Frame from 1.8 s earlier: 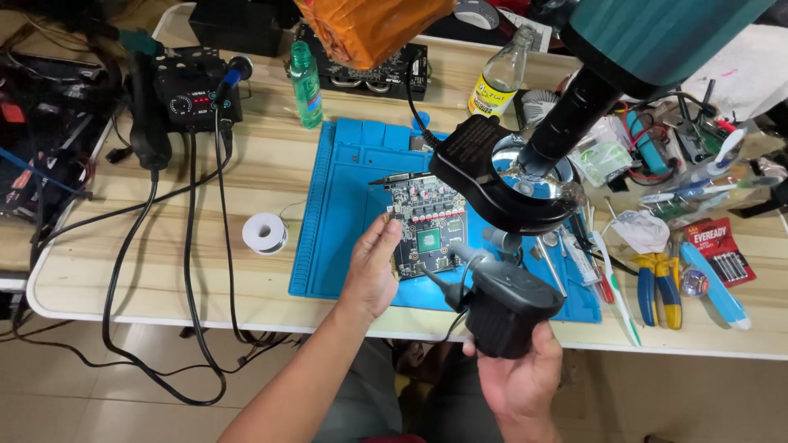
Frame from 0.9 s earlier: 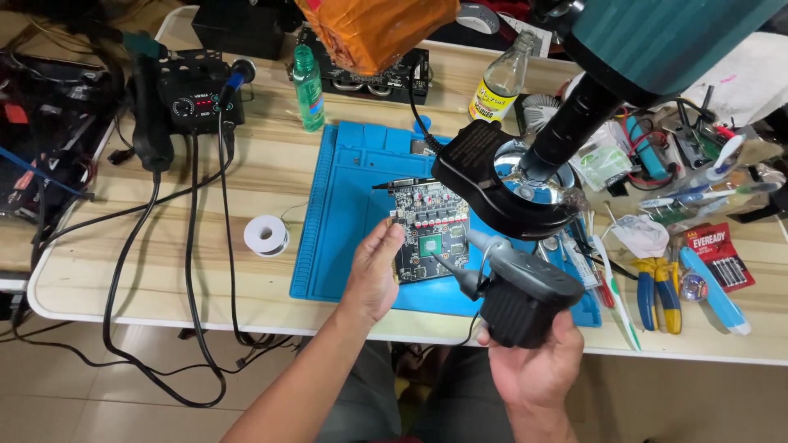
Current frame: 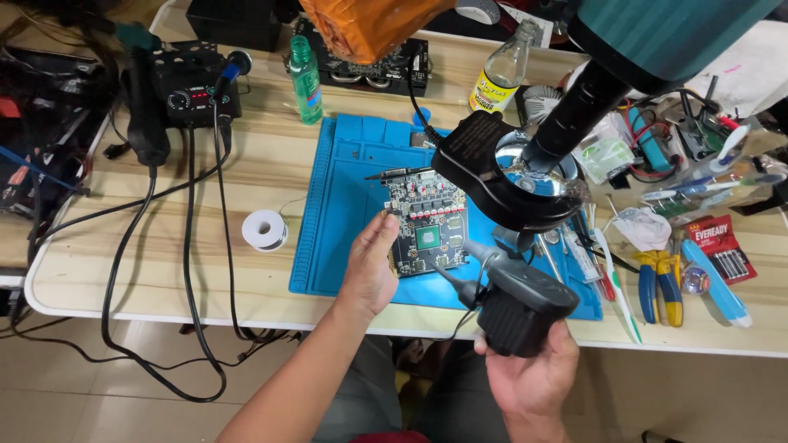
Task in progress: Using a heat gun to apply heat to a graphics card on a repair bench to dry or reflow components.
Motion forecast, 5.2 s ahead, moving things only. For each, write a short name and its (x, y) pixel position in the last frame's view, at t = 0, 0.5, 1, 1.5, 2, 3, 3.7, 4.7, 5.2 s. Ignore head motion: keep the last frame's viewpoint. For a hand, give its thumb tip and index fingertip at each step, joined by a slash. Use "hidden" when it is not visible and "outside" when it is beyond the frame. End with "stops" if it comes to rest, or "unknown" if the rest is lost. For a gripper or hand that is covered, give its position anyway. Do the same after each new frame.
black electric air blower with nozzles: (521, 305) (514, 320) (504, 327) (497, 326) (487, 325) (479, 335) (507, 326) (505, 314) (510, 310)
left hand: (394, 219)/(402, 208) (392, 218)/(399, 208) (392, 217)/(400, 207) (395, 220)/(399, 213) (395, 219)/(401, 212) (398, 221)/(402, 209) (391, 216)/(391, 216) (407, 229)/(414, 220) (402, 226)/(412, 216)
right hand: (560, 320)/(517, 280) (550, 337)/(512, 297) (540, 346)/(501, 304) (534, 342)/(495, 300) (521, 339)/(485, 298) (511, 348)/(474, 303) (541, 342)/(504, 299) (543, 325)/(507, 289) (548, 322)/(509, 287)

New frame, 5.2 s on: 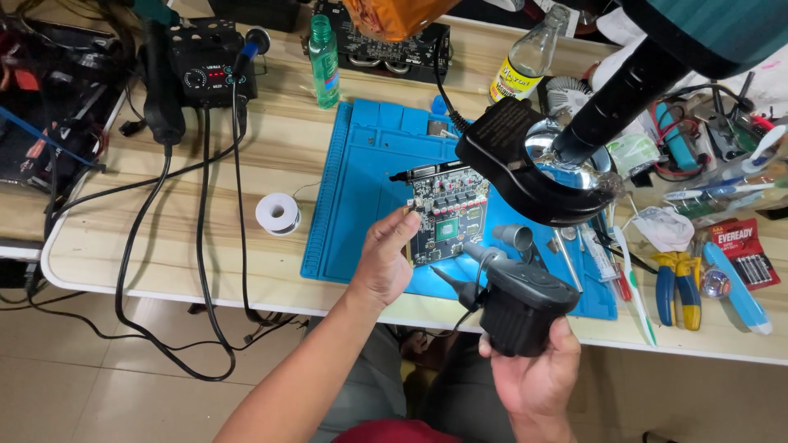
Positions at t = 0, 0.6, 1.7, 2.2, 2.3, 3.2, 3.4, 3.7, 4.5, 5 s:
graphics card circuit board: (447, 213) (439, 207) (434, 203) (448, 213) (449, 215) (440, 208) (442, 209) (443, 210) stops
black electric air blower with nozzles: (523, 305) (521, 313) (504, 320) (474, 315) (470, 315) (487, 323) (489, 327) (486, 324) (480, 338) (491, 325)
left hand: (416, 216)/(427, 206) (406, 210)/(410, 203) (404, 209)/(404, 199) (421, 221)/(429, 199) (422, 220)/(429, 199) (412, 213)/(414, 201) (412, 213)/(414, 203) (412, 215)/(409, 208) (413, 213)/(419, 200) (417, 215)/(417, 206)
right hand: (562, 319)/(523, 282) (560, 323)/(521, 286) (527, 343)/(506, 293) (471, 348)/(506, 287) (466, 346)/(502, 285) (502, 346)/(498, 287) (505, 352)/(497, 294) (501, 348)/(497, 290) (494, 365)/(495, 301) (512, 348)/(497, 292)

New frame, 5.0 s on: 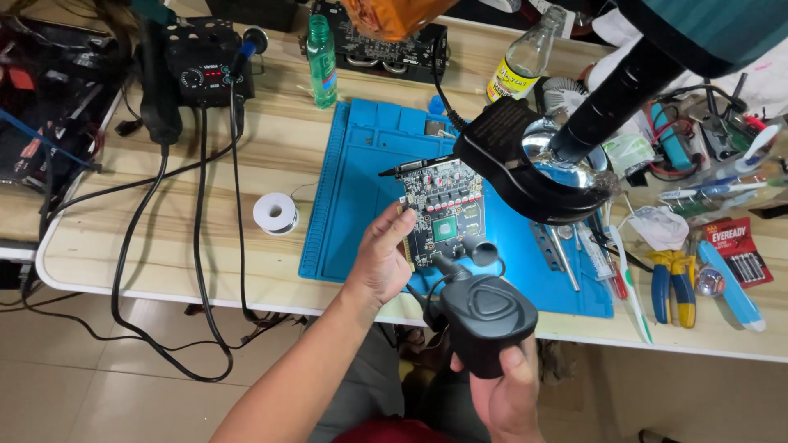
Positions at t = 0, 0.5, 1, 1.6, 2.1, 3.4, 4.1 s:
graphics card circuit board: (442, 212) (449, 221) (448, 218) (452, 224) (452, 222) (437, 206) (457, 223)
black electric air blower with nozzles: (486, 322) (523, 292) (507, 298) (543, 285) (553, 272) (484, 327) (500, 321)
left hand: (413, 214)/(412, 205) (420, 220)/(427, 204) (419, 220)/(424, 202) (423, 217)/(429, 212) (424, 219)/(431, 212) (412, 213)/(411, 207) (431, 227)/(441, 213)
right hand: (507, 345)/(492, 290) (562, 310)/(525, 267) (540, 316)/(503, 274) (583, 312)/(544, 256) (598, 290)/(559, 250) (508, 347)/(483, 296) (523, 338)/(503, 292)

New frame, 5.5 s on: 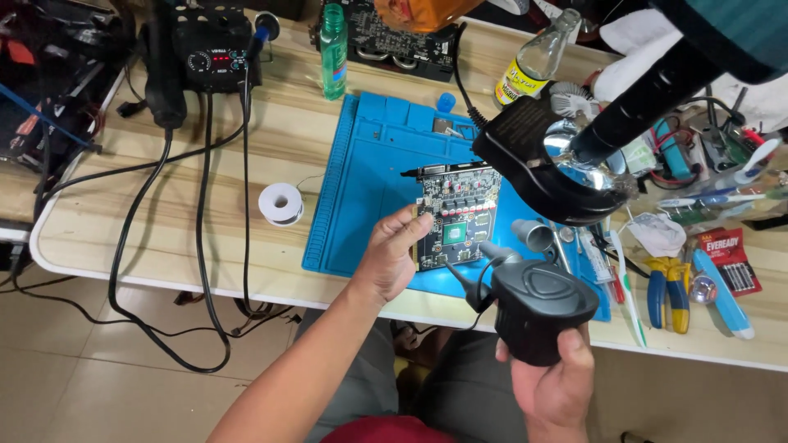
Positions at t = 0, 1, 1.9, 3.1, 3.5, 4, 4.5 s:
graphics card circuit board: (456, 217) (455, 222) (455, 220) (465, 271) (446, 333) (455, 354) (453, 315)
black electric air blower with nozzles: (542, 310) (558, 288) (556, 290) (544, 363) (526, 436) outside (536, 442)
left hand: (430, 219)/(437, 212) (428, 222)/(426, 225) (427, 219)/(432, 214) (441, 265)/(416, 291) (418, 338)/(414, 359) (428, 358)/(441, 323) (427, 310)/(443, 287)
right hand: (570, 331)/(543, 279) (600, 308)/(563, 260) (594, 309)/(561, 264) (583, 385)/(545, 323) outside/(538, 399) outside outside/(555, 404)

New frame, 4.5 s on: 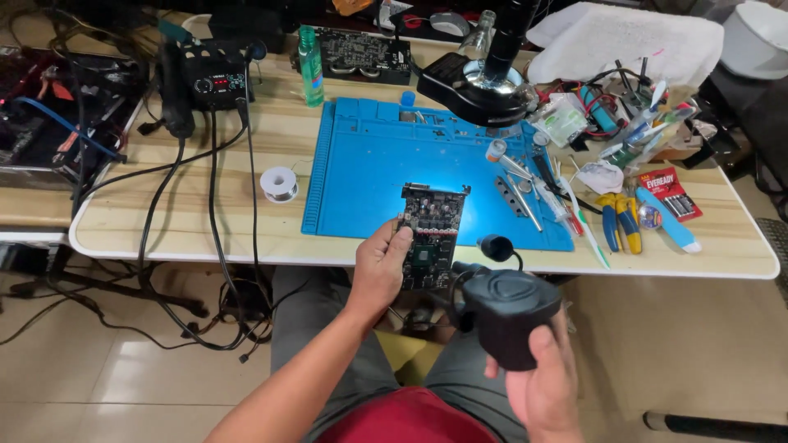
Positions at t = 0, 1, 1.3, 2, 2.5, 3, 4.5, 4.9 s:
graphics card circuit board: (430, 237) (433, 208) (434, 210) (431, 209) (432, 209) (432, 209) (429, 204) (428, 202)
black electric air blower with nozzles: (510, 316) (512, 264) (501, 275) (492, 270) (500, 269) (499, 269) (510, 281) (517, 278)
left hand: (406, 232)/(419, 220) (413, 197)/(397, 220) (413, 200)/(398, 222) (413, 199)/(395, 222) (413, 199)/(397, 223) (414, 200)/(396, 222) (408, 192)/(418, 190) (405, 191)/(411, 181)
right hand: (540, 328)/(522, 289) (542, 270)/(525, 244) (531, 282)/(507, 251) (514, 285)/(502, 244) (523, 279)/(504, 249) (524, 280)/(504, 249) (544, 285)/(510, 263) (552, 286)/(526, 265)

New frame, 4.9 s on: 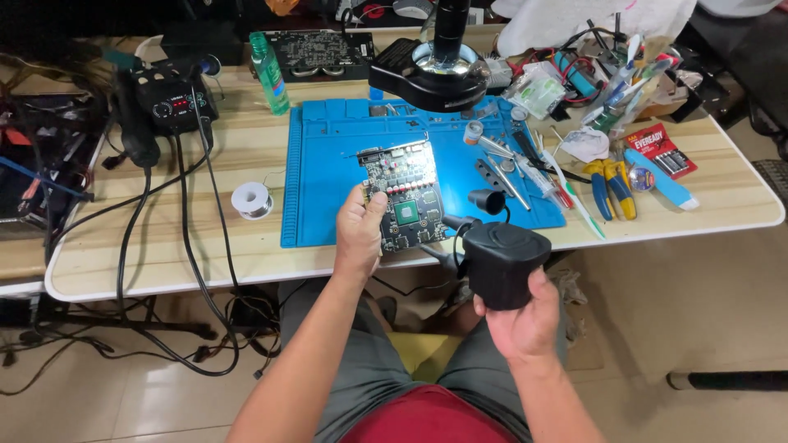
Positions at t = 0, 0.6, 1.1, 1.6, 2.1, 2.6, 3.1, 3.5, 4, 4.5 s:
black electric air blower with nozzles: (504, 263) (494, 267) (491, 270) (485, 277) (488, 275) (473, 278) (471, 272) (493, 251) (486, 258) (493, 256)
left hand: (378, 188)/(384, 177) (386, 191)/(383, 176) (387, 192)/(382, 178) (385, 192)/(378, 174) (388, 194)/(380, 175) (396, 198)/(389, 179) stops
right hand: (539, 267)/(511, 248) (528, 267)/(502, 250) (525, 267)/(500, 249) (512, 286)/(490, 257) (515, 283)/(491, 255) (494, 288)/(479, 258) (494, 281)/(478, 250) (522, 257)/(494, 229) (513, 265)/(487, 235) (523, 263)/(495, 235)

